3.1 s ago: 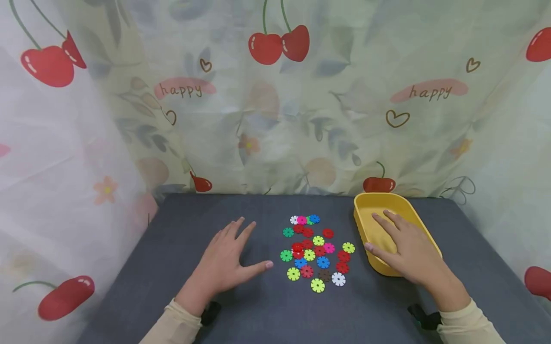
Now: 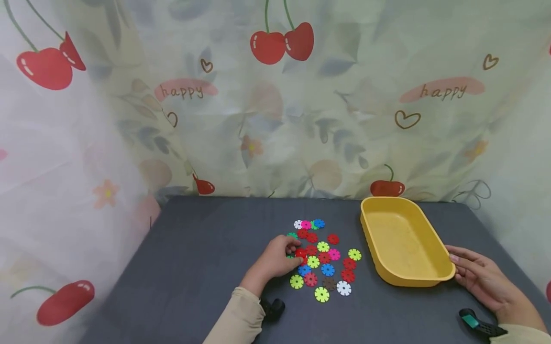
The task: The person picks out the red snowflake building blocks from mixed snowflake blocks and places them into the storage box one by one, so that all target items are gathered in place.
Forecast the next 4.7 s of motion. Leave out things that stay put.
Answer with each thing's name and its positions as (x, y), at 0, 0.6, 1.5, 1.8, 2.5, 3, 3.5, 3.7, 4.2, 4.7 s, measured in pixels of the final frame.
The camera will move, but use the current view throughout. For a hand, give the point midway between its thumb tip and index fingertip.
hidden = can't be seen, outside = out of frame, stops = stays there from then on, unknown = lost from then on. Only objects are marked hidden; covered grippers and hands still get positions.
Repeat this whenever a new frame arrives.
red snowflake block: (300, 253) (301, 253) (301, 254) (311, 249) (367, 245) (382, 252) (410, 272) stops
left hand: (301, 251) (302, 251) (303, 252) (313, 247) (368, 244) (383, 250) (375, 248) (361, 243) (316, 242) (303, 250)

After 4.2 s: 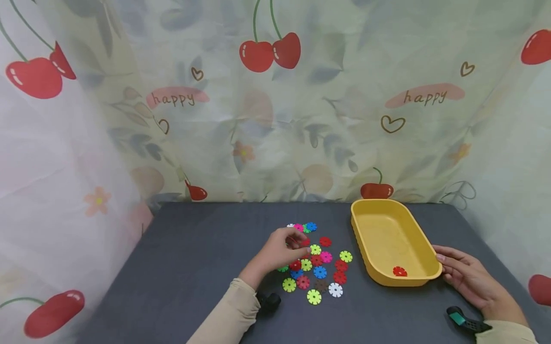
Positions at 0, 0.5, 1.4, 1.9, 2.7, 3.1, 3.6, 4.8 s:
red snowflake block: (295, 265) (295, 265) (292, 260) (289, 254) (329, 253) (351, 248) (365, 248) (390, 261)
left hand: (307, 244) (295, 253) (293, 258) (291, 252) (328, 249) (348, 244) (360, 243) (349, 234)

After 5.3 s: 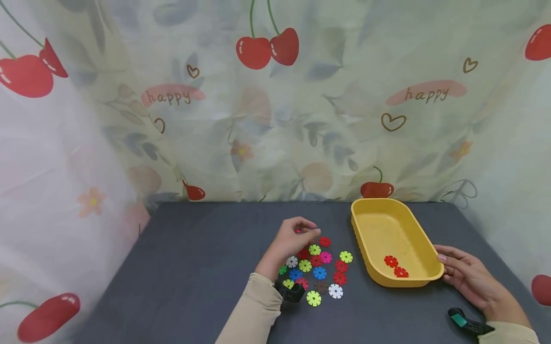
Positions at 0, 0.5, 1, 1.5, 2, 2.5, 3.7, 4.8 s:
red snowflake block: (294, 237) (294, 237) (294, 237) (294, 237) (295, 238) (295, 240) (331, 240) (376, 264)
left hand: (317, 227) (294, 224) (293, 231) (294, 233) (295, 236) (297, 237) (331, 237) (372, 256)

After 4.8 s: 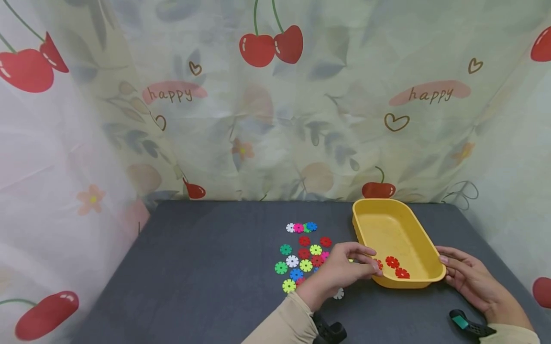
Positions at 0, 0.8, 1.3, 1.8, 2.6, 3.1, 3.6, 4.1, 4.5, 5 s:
red snowflake block: (304, 241) (304, 241) (304, 241) (304, 241) (305, 241) (304, 240) (309, 234) (328, 239) (358, 253) (374, 260)
left hand: (374, 257) (338, 235) (314, 229) (305, 233) (305, 238) (305, 237) (309, 231) (327, 234) (355, 246) (371, 253)

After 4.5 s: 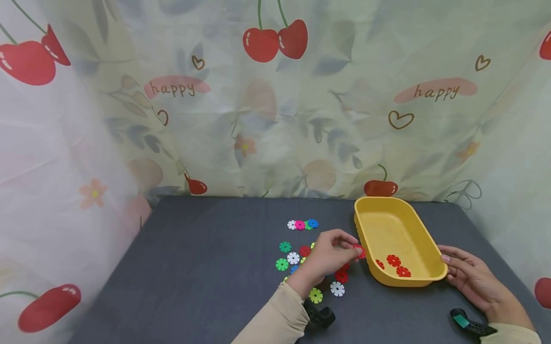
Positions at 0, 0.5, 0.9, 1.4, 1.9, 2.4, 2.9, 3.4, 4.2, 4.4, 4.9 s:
red snowflake block: (359, 251) (376, 259) (389, 269) stops
left hand: (357, 245) (372, 252) (373, 252) (365, 248) (339, 236) (313, 231) (307, 239) (307, 245) (306, 247) (305, 246) (308, 241)

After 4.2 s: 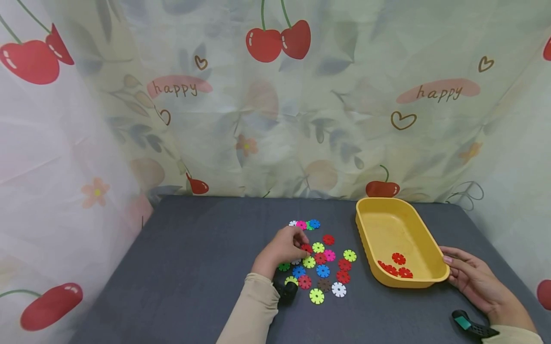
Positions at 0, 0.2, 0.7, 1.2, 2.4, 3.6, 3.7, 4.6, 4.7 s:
red snowflake block: (307, 248) (307, 247) (306, 242) (324, 235) (375, 260) (387, 267) stops
left hand: (307, 247) (307, 246) (309, 241) (327, 234) (373, 257) (361, 244) (353, 239) (308, 270) (308, 273)

